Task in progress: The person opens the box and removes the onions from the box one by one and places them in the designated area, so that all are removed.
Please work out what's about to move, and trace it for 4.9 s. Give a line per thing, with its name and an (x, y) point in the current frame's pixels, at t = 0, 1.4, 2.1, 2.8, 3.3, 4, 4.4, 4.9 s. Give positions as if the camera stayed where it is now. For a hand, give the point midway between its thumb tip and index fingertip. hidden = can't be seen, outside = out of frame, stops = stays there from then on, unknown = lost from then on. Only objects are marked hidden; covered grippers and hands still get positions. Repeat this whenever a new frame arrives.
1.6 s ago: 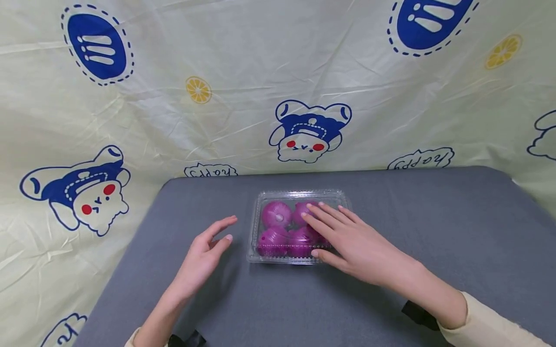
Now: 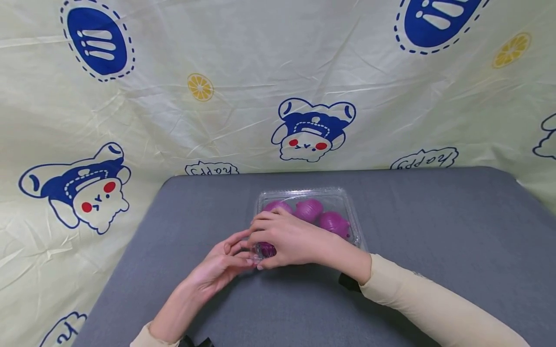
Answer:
right hand: (263, 256) (265, 258) (264, 255) (259, 249) (285, 244) (329, 237) (333, 240) (338, 238)

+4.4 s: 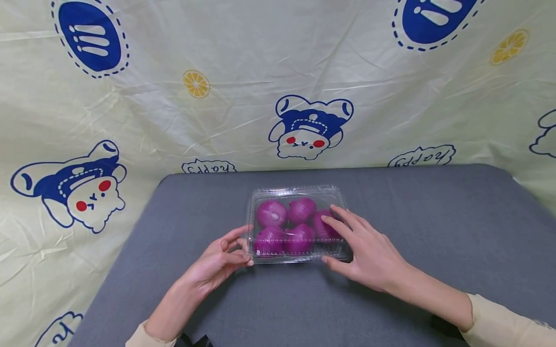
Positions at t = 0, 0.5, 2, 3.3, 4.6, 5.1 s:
clear plastic clamshell box: (298, 225) (298, 226) (298, 228) (296, 209) (296, 213) (296, 215)
right hand: (331, 238) (336, 236) (342, 225) (348, 144) (340, 174) (339, 181)

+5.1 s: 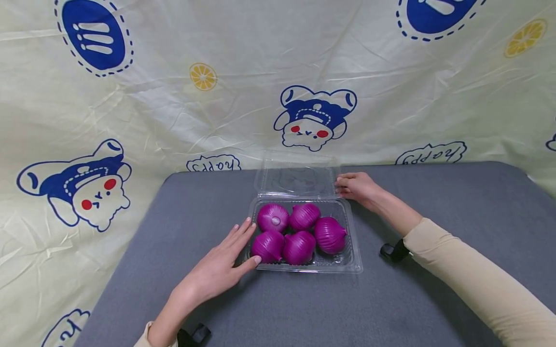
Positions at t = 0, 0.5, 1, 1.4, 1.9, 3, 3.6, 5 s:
purple onion: (330, 235) (330, 235) (330, 235) (330, 235) (330, 235) (332, 233) (339, 228) (390, 215)
right hand: (346, 179) (353, 176) (347, 193) (336, 225) (334, 235) (336, 232) (343, 227) (391, 216)

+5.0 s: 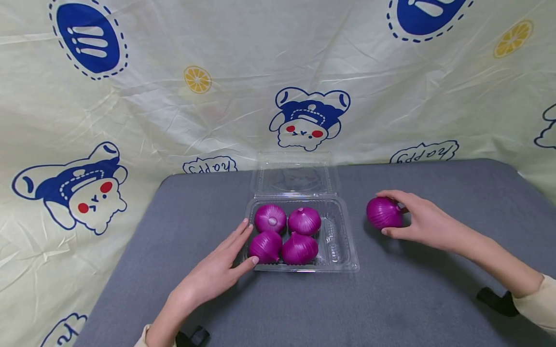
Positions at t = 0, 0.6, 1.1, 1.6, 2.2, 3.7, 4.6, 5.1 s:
right hand: (385, 214) (390, 205) (392, 201) (390, 198) (364, 202) (312, 222) stops

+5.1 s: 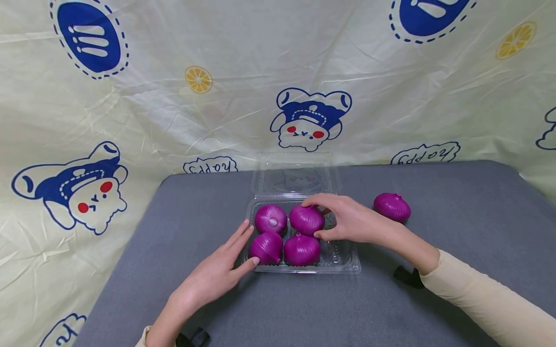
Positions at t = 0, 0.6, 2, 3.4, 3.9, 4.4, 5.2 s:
purple onion: (307, 220) (319, 214) (409, 207) (432, 211) stops
right hand: (317, 221) (331, 218) (417, 211) (437, 212) (438, 209) (423, 209) (366, 228)

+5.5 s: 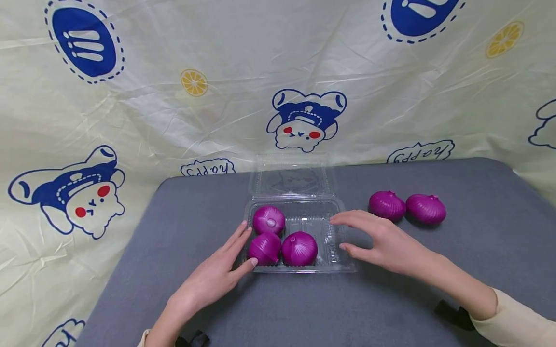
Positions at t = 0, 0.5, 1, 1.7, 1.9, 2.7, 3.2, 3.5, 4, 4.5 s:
purple onion: (300, 249) (300, 249) (299, 250) (299, 250) (300, 249) (301, 243) (303, 240) (312, 240) (333, 235) (362, 233)
right hand: (343, 236) (319, 246) (305, 247) (304, 247) (304, 247) (305, 239) (309, 237) (319, 237) (343, 231) (372, 232)

